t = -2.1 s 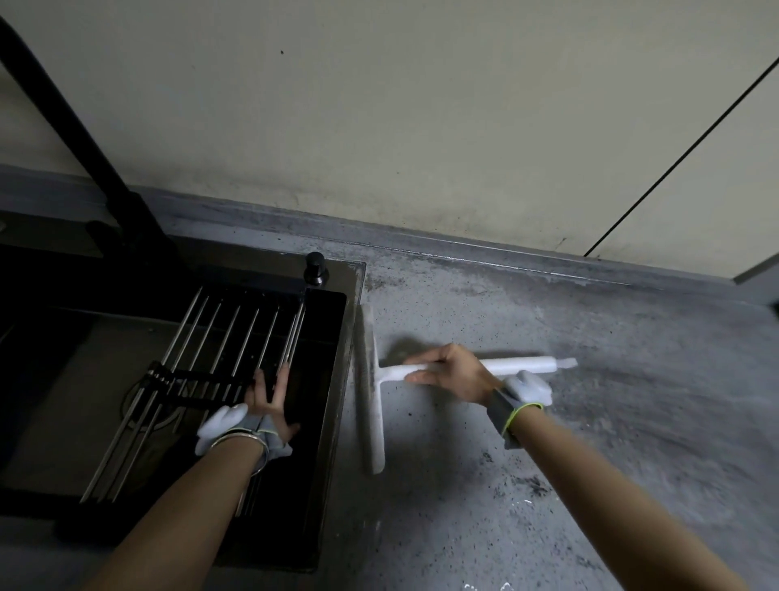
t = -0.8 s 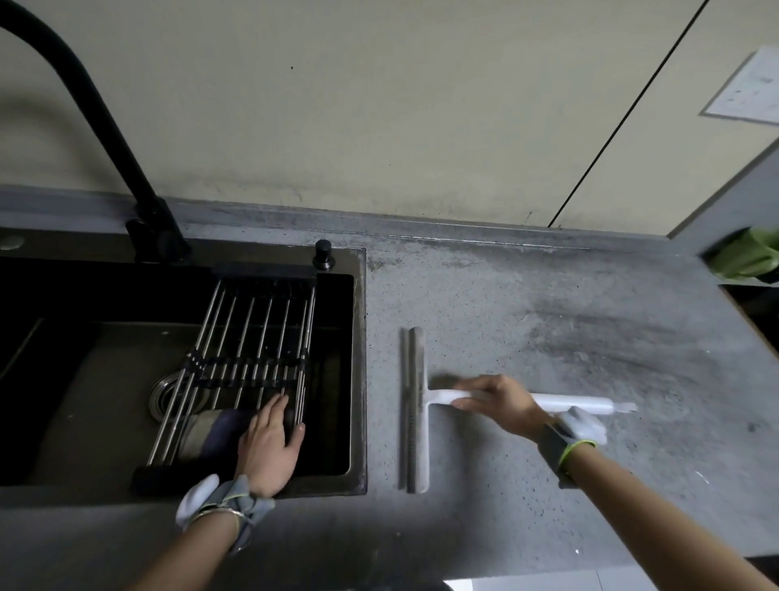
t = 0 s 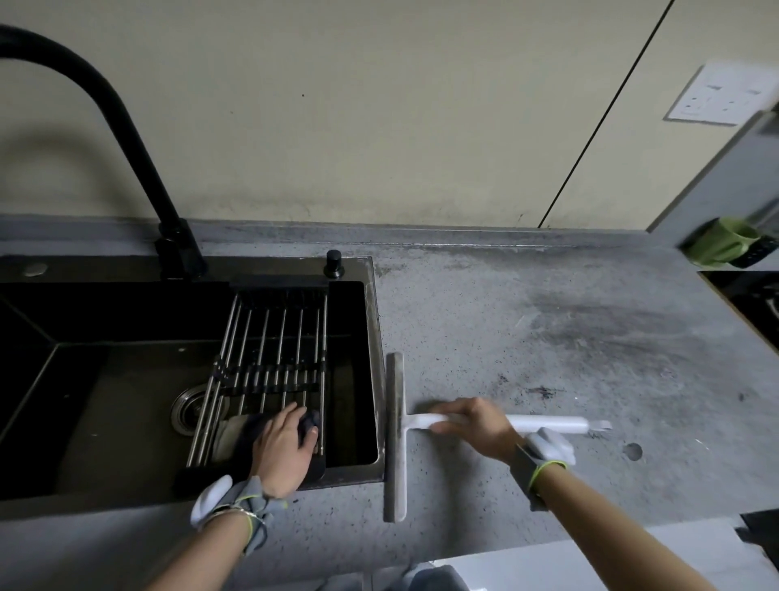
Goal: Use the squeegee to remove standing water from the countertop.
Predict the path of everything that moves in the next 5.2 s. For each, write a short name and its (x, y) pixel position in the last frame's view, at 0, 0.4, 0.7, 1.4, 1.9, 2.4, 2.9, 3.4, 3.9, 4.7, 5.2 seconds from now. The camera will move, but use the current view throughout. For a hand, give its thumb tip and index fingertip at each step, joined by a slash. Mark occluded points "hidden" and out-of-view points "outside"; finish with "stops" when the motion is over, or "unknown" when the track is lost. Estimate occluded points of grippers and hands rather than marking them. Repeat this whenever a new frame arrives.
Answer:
white squeegee: (450, 423) (532, 410) (510, 405) (481, 366) (485, 356) (467, 329) (486, 318) (430, 313) (493, 293) (453, 281) (474, 275)
left hand: (313, 419)/(304, 398) (321, 397)/(312, 374) (328, 385)/(315, 359) (335, 364)/(318, 338) (341, 358)/(326, 336) (340, 354)/(326, 333) (338, 346)/(326, 327) (336, 340)/(324, 324) (335, 330)/(324, 313) (338, 325)/(327, 308) (338, 322)/(334, 309)
right hand: (431, 427)/(426, 411) (507, 409)/(502, 397) (485, 404)/(480, 395) (464, 370)/(459, 356) (466, 356)/(462, 350) (451, 332)/(446, 324) (466, 319)/(463, 316) (416, 315)/(411, 309) (473, 291)/(471, 289) (441, 282)/(437, 277) (458, 275)/(454, 274)

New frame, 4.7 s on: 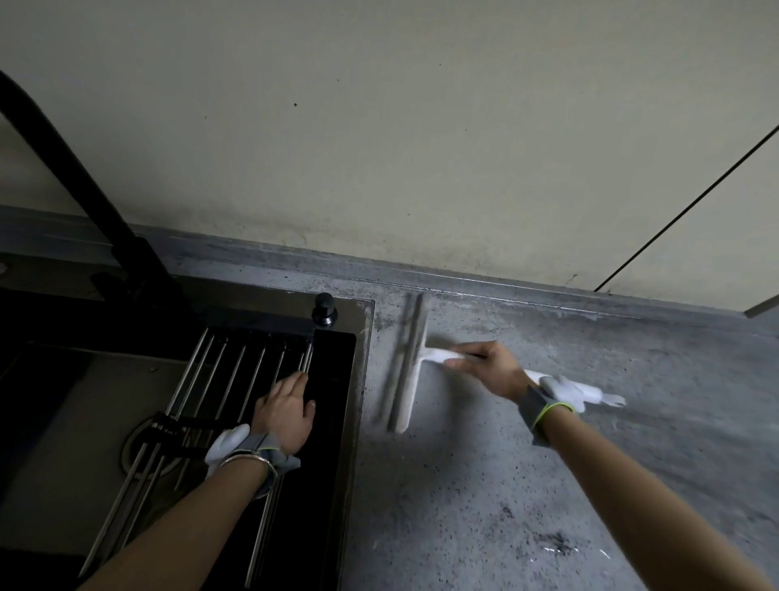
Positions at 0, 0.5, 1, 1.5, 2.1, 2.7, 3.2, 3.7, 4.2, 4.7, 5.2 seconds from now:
white squeegee: (466, 362) (498, 353) (427, 343) (524, 357) (425, 375) (508, 379) (422, 430) (520, 459) (427, 501) (528, 562) (440, 583)
left hand: (313, 393)/(306, 364) (314, 387)/(316, 364) (315, 390)/(316, 365) (318, 390)/(317, 366) (316, 389)/(314, 366) (290, 422)/(289, 393) (287, 446)/(286, 412) (278, 476)/(280, 437) (281, 489)/(282, 447) (278, 508)/(280, 461) (279, 510)/(281, 462)
right hand: (450, 362)/(448, 349) (476, 349)/(473, 345) (408, 344)/(406, 335) (503, 358)/(499, 348) (405, 379)/(400, 369) (481, 377)/(480, 372) (399, 435)/(398, 419) (490, 456)/(489, 446) (400, 506)/(400, 480) (493, 558)/(492, 531) (411, 583)/(410, 552)

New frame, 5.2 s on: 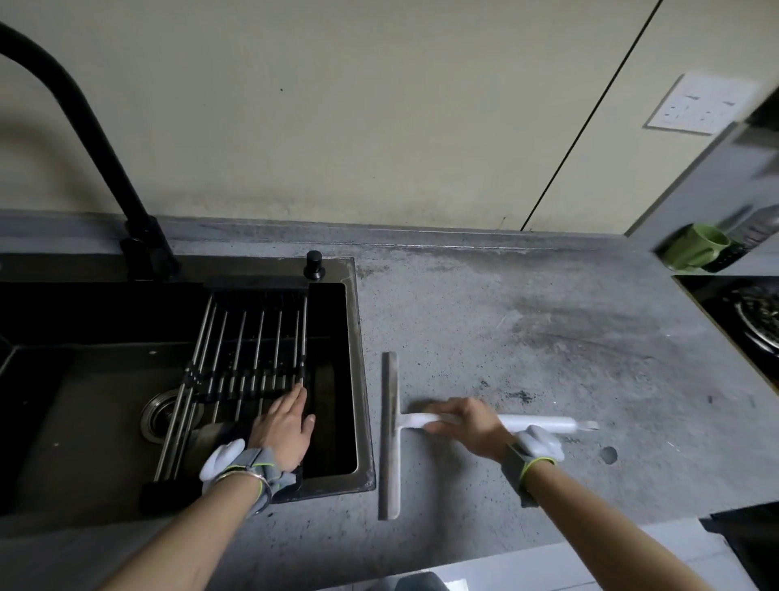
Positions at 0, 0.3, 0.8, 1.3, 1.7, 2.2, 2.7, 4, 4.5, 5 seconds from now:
white squeegee: (444, 422) (456, 416) (603, 412) (769, 437) outside outside (713, 444) (546, 415) (473, 424) (530, 426)
left hand: (312, 407)/(304, 377) (317, 404)/(306, 378) (404, 400)/(402, 382) (513, 418)/(506, 402) (539, 420)/(530, 403) (540, 426)/(528, 411) (506, 431)/(496, 415) (329, 406)/(319, 388) (321, 417)/(321, 400) (314, 430)/(307, 409)
right hand: (424, 425)/(419, 411) (438, 419)/(433, 404) (580, 414)/(575, 404) (742, 442)/(735, 432) outside (757, 447)/(750, 436) (687, 440)/(672, 430) (523, 414)/(515, 403) (452, 424)/(444, 413) (507, 429)/(504, 418)

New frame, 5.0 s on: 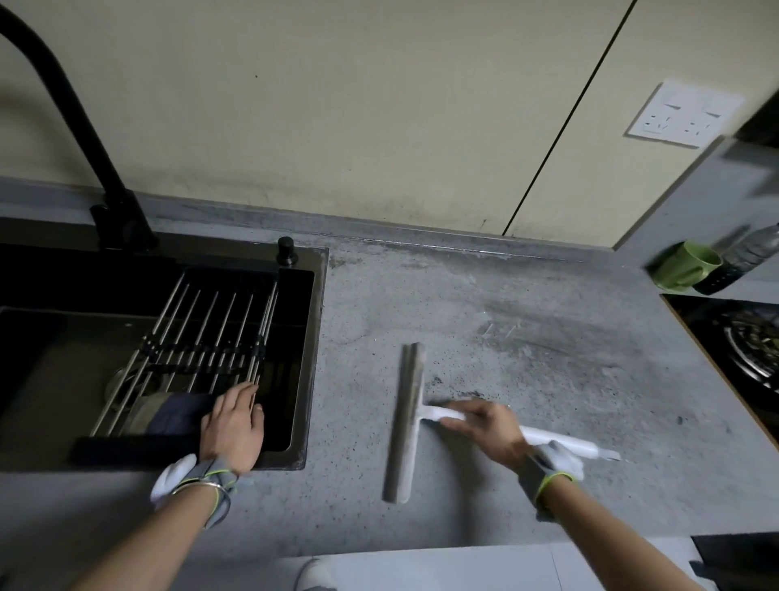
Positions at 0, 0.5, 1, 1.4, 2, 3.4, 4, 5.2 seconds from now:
white squeegee: (465, 420) (530, 449) (407, 439) (401, 435) (439, 431) (413, 401) (422, 359) (434, 324)
left hand: (255, 406)/(254, 386) (252, 423)/(248, 403) (253, 420)/(248, 396) (257, 423)/(251, 397) (261, 426)/(244, 392) (241, 380)/(243, 367) (259, 368)/(241, 340) (259, 374)/(244, 331)
right hand: (442, 422)/(439, 410) (492, 441)/(494, 435) (378, 436)/(375, 425) (380, 438)/(377, 430) (404, 423)/(401, 407) (389, 399)/(392, 389) (399, 359)/(403, 350) (410, 320)/(414, 315)

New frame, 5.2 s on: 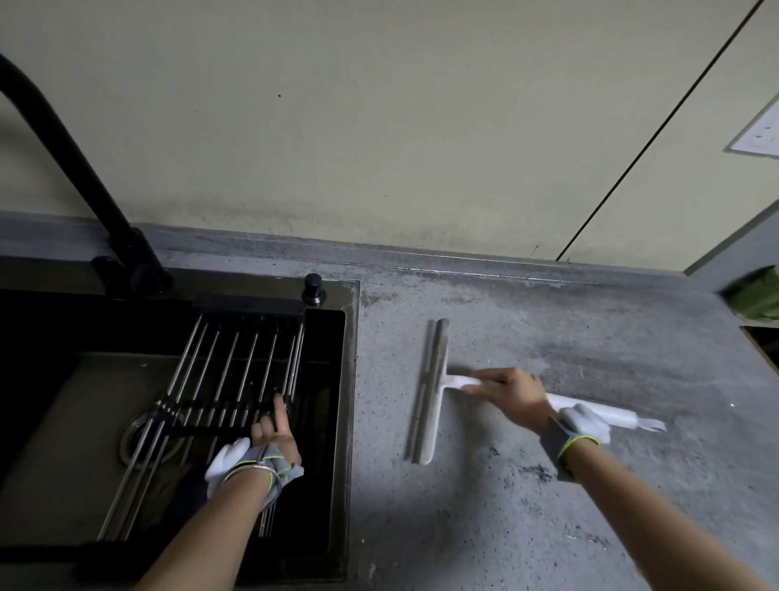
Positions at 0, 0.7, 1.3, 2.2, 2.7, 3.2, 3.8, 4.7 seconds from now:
white squeegee: (492, 389) (437, 391) (492, 347) (422, 368) (486, 324) (424, 326) (498, 330) (422, 394)
left hand: (288, 442)/(269, 390) (302, 437)/(273, 393) (301, 438)/(263, 393) (306, 440)/(267, 392) stops
right hand: (463, 385)/(465, 372) (414, 393)/(411, 382) (463, 339)/(464, 335) (407, 374)/(399, 365) (458, 316)/(456, 313) (401, 331)/(397, 327) (472, 329)/(470, 325) (405, 399)/(397, 388)

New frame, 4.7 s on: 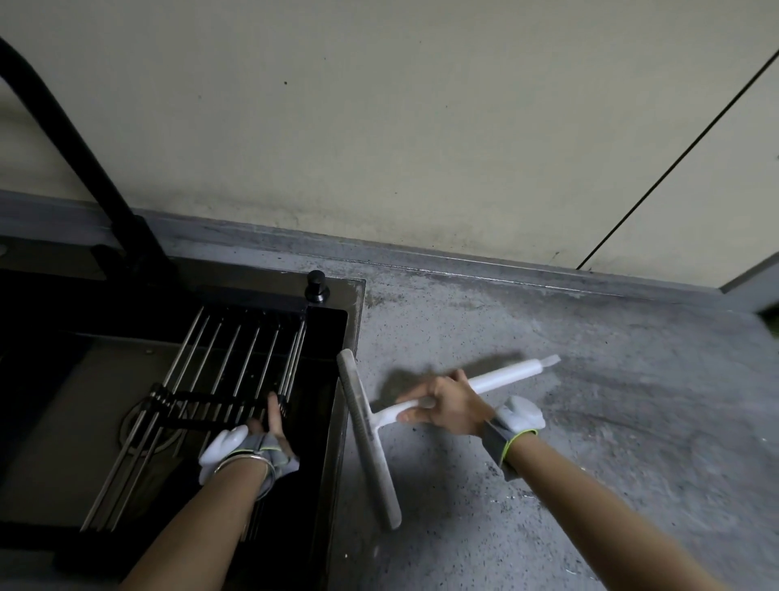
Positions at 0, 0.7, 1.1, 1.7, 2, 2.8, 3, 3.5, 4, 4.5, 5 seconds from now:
white squeegee: (420, 406) (474, 423) (410, 447) (516, 523) (437, 527) (514, 486) (464, 460) (463, 419) (488, 399) (428, 392) (504, 342)
left hand: (300, 447)/(264, 388) (296, 449)/(265, 390) (285, 451)/(253, 410) (263, 511)/(253, 467) (262, 514)/(253, 469) (266, 448)/(255, 410) (274, 429)/(265, 392) (290, 408)/(279, 378) (281, 403)/(287, 377) (275, 407)/(286, 379) (281, 412)/(286, 372)
right hand: (401, 410)/(395, 397) (447, 424)/(441, 410) (388, 450)/(386, 430) (478, 513)/(478, 495) (404, 523)/(404, 502) (473, 473)/(471, 457) (433, 453)/(432, 439) (439, 414)/(441, 400) (456, 392)/(456, 385) (407, 392)/(405, 380) (476, 329)/(475, 327)

